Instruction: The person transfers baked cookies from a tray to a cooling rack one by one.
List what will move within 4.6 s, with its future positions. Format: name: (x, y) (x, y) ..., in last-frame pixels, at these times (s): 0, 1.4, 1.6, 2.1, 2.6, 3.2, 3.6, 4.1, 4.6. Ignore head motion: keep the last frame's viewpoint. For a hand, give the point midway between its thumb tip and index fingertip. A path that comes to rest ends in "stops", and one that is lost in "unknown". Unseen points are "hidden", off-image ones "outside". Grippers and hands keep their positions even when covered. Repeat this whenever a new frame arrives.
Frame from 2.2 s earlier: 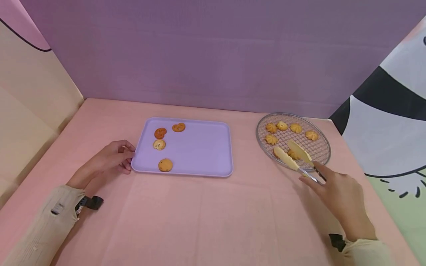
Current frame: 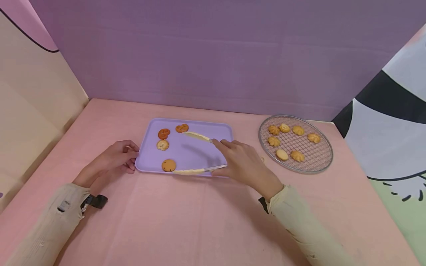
metal tongs with cream tips: (208, 155) (192, 162) (192, 162) (192, 161) (194, 155) (202, 154) (210, 155) (222, 155) (235, 160)
round golden chocolate chip cookie: (169, 166) (168, 158) (168, 158) (168, 158) (169, 151) (175, 149) (182, 149) (191, 146) (203, 149)
right hand: (220, 157) (204, 163) (203, 163) (203, 162) (206, 158) (213, 157) (221, 159) (233, 160) (246, 164)

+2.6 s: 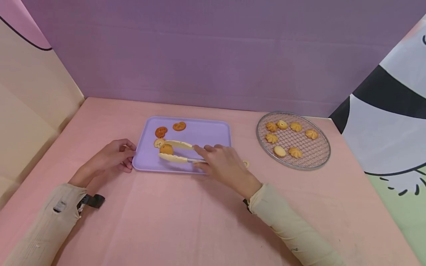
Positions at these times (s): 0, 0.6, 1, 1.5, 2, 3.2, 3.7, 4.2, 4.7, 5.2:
metal tongs with cream tips: (192, 154) (199, 152) (208, 153) (219, 153) (233, 158) (277, 161) (297, 161) (316, 159) (328, 163) (332, 165)
round golden chocolate chip cookie: (166, 150) (172, 148) (179, 147) (189, 144) (201, 147) (248, 143) (269, 141) (291, 139) (305, 145) (313, 151)
right hand: (203, 156) (210, 155) (219, 157) (231, 157) (244, 162) (287, 167) (303, 165) (322, 163) (333, 167) (336, 169)

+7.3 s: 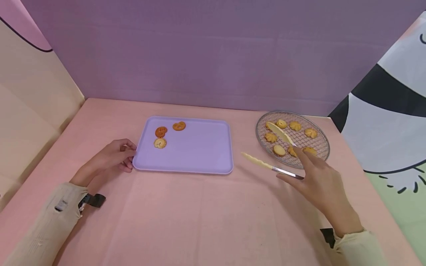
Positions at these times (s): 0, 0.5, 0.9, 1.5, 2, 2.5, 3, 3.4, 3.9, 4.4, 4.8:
metal tongs with cream tips: (284, 157) (252, 153) (232, 152) (208, 150) (191, 151) (181, 145) (181, 145) (181, 144) (182, 146) (196, 147) (206, 150)
pale round speckled cookie: (160, 143) (160, 143) (160, 143) (160, 143) (160, 143) (160, 143) (162, 138) (161, 142) (161, 142) (173, 141) (181, 143)
right hand: (291, 162) (261, 158) (243, 156) (220, 151) (204, 154) (194, 148) (194, 147) (194, 148) (195, 148) (208, 149) (218, 152)

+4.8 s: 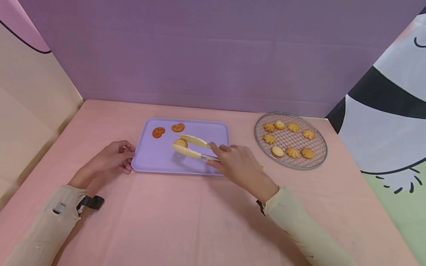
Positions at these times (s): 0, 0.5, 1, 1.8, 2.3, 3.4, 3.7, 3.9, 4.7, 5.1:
metal tongs with cream tips: (205, 151) (223, 152) (248, 151) (289, 150) (304, 149) (330, 153) (330, 153) (330, 153) (330, 153) (326, 153)
pale round speckled cookie: (180, 144) (197, 143) (220, 138) (263, 133) (280, 132) hidden hidden hidden (305, 142) (305, 142)
right hand: (217, 153) (235, 156) (259, 157) (297, 156) (311, 155) (334, 158) (335, 158) (334, 157) (335, 158) (331, 157)

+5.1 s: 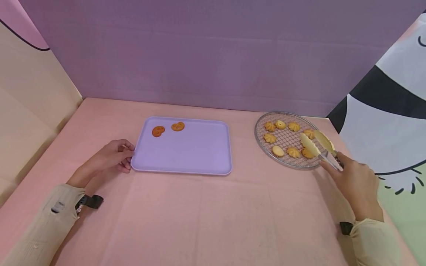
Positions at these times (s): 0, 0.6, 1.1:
metal tongs with cream tips: (327, 153) (300, 152) hidden
right hand: (332, 157) (309, 158) unknown

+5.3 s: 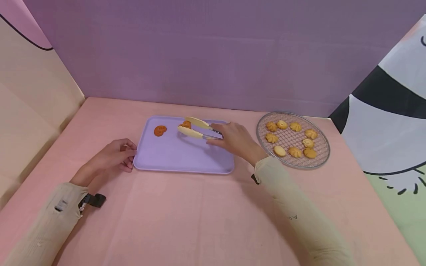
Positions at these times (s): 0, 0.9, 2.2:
metal tongs with cream tips: (207, 132) (230, 142) hidden
orange-brown palmier cookie: (186, 126) (203, 131) hidden
right hand: (218, 135) (239, 145) unknown

